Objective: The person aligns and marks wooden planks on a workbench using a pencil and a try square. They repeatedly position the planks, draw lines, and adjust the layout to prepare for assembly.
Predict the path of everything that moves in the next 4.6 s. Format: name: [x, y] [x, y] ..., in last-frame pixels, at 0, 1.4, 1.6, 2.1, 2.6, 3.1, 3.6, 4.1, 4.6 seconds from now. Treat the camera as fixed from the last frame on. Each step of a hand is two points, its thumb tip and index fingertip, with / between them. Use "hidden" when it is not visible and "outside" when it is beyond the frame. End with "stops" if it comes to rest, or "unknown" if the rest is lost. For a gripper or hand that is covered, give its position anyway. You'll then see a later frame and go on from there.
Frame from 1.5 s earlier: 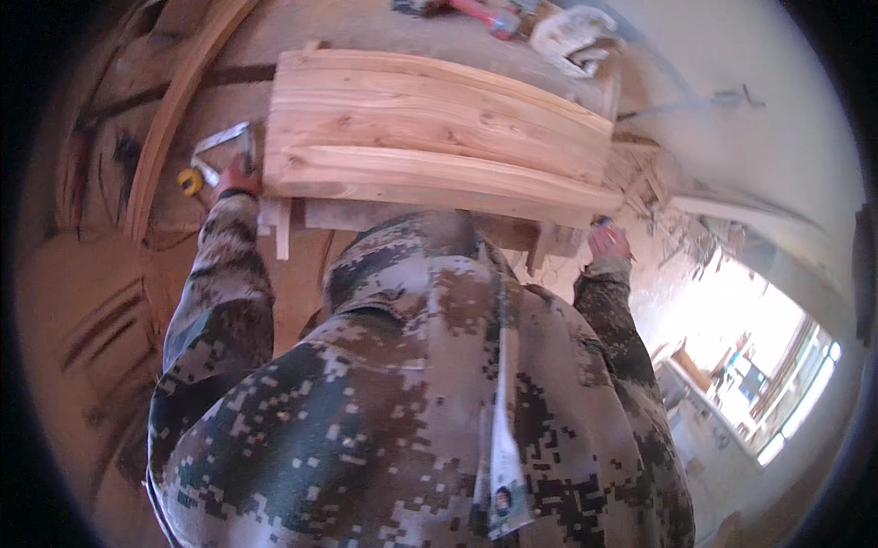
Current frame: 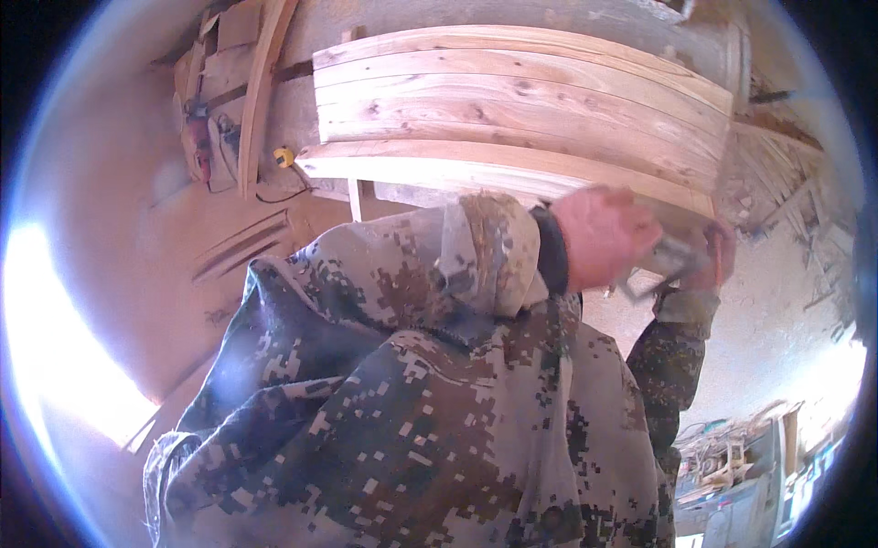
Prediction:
metal triangular try square: [661, 267] [616, 216] [618, 203] [618, 198] stops
red carpenter pencil: hidden [675, 300] [663, 288] [678, 287] [664, 266] [678, 253] [669, 236] [683, 245] [674, 243]
left hand: [614, 254]/[636, 236] [580, 174]/[588, 160] [576, 158]/[585, 150] [580, 168]/[590, 141] stops
right hand: [691, 230]/[708, 218] [664, 271]/[680, 265] [652, 262]/[664, 255] [669, 272]/[676, 256] [654, 255]/[662, 252] [672, 245]/[677, 235] [663, 253]/[674, 227] [669, 257]/[690, 222] [677, 232]/[676, 216]

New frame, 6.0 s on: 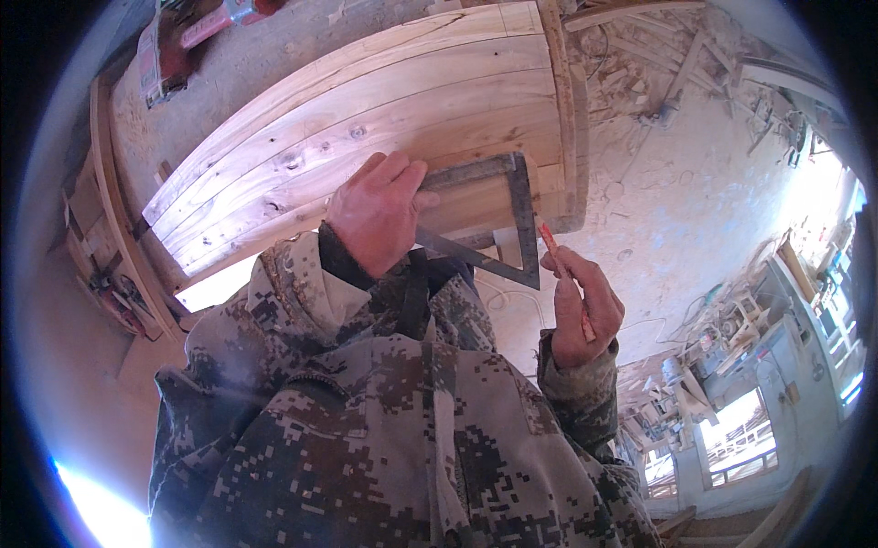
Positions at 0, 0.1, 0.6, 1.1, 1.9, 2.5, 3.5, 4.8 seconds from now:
metal triangular try square: [484, 214] [485, 212] [487, 212] [485, 210] [519, 252] [575, 282] [531, 292] [485, 194]
red carpenter pencil: [565, 278] [565, 274] [570, 254] [559, 235] [570, 307] [571, 333] [537, 341] [550, 314]
curved pale wooden plank: [350, 222] [350, 222] [350, 222] [350, 222] [341, 229] [200, 194] [309, 164] [451, 235]
left hand: [429, 202]/[422, 169] [429, 202]/[422, 169] [429, 202]/[425, 170] [427, 199]/[423, 169] [347, 267]/[315, 214] [194, 268]/[85, 235] [237, 189]/[250, 179] [455, 161]/[441, 134]
right hand: [568, 277]/[562, 255] [566, 274]/[565, 246] [568, 257]/[571, 226] [551, 243]/[554, 205] [561, 293]/[558, 288] [570, 332]/[566, 325] [535, 331]/[536, 323] [539, 311]/[547, 300]

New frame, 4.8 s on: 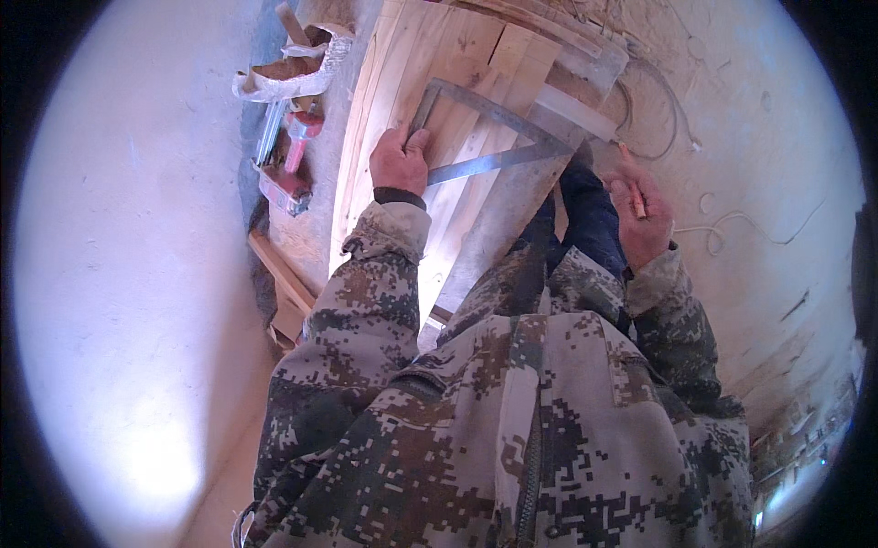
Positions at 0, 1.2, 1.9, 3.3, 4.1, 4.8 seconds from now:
metal triangular try square: [477, 134] [475, 131] [472, 126] [477, 130] [470, 121] [459, 117]
red carpenter pencil: [631, 179] [599, 188] [557, 136] [576, 126] [552, 112] [499, 73]
left hand: [422, 132]/[410, 128] [423, 129]/[410, 129] [424, 126]/[412, 127] [427, 129]/[414, 130] [417, 121]/[405, 120] [407, 117]/[394, 118]
right hand: [613, 183]/[614, 168] [603, 206]/[589, 191] [559, 142]/[550, 129] [573, 133]/[566, 117] [553, 119]/[548, 106] [479, 77]/[481, 71]

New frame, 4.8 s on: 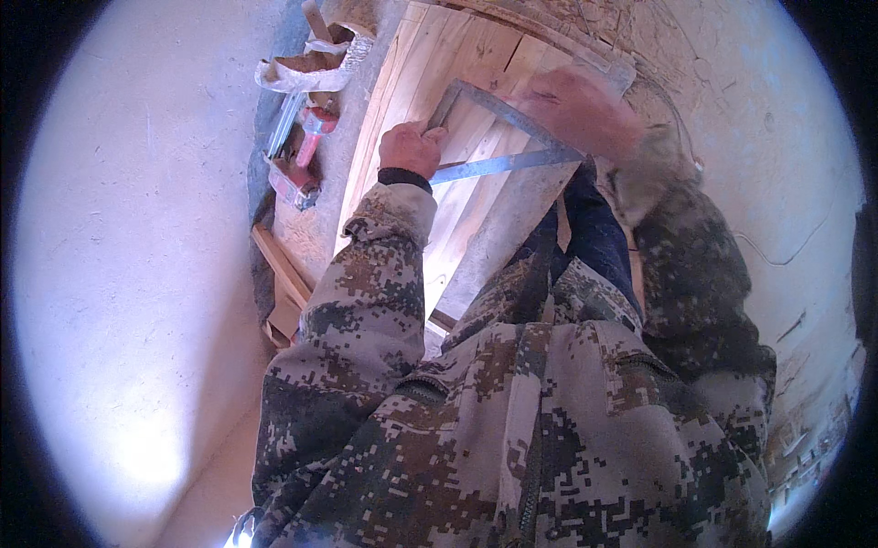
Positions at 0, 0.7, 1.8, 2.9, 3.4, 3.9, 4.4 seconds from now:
metal triangular try square: [491, 136] [476, 137] [478, 113] [433, 115] [499, 192] [497, 187] [543, 218]
red carpenter pencil: [540, 99] [605, 135] [590, 121] [537, 83] hidden hidden hidden
curved pale wooden plank: [456, 169] [456, 169] [456, 169] [456, 169] [456, 169] [346, 263] [346, 238]
left hand: [442, 131]/[428, 130] [428, 130]/[415, 133] [423, 107]/[409, 108] [387, 124]/[378, 117] [417, 227]/[405, 213] [366, 270]/[344, 254] [365, 237]/[332, 217]
right hand: [523, 101]/[523, 95] [607, 138]/[599, 126] [593, 127]/[583, 112] [528, 117]/[517, 94] [545, 188]/[541, 175] [547, 202]/[552, 203] [590, 241]/[595, 242]

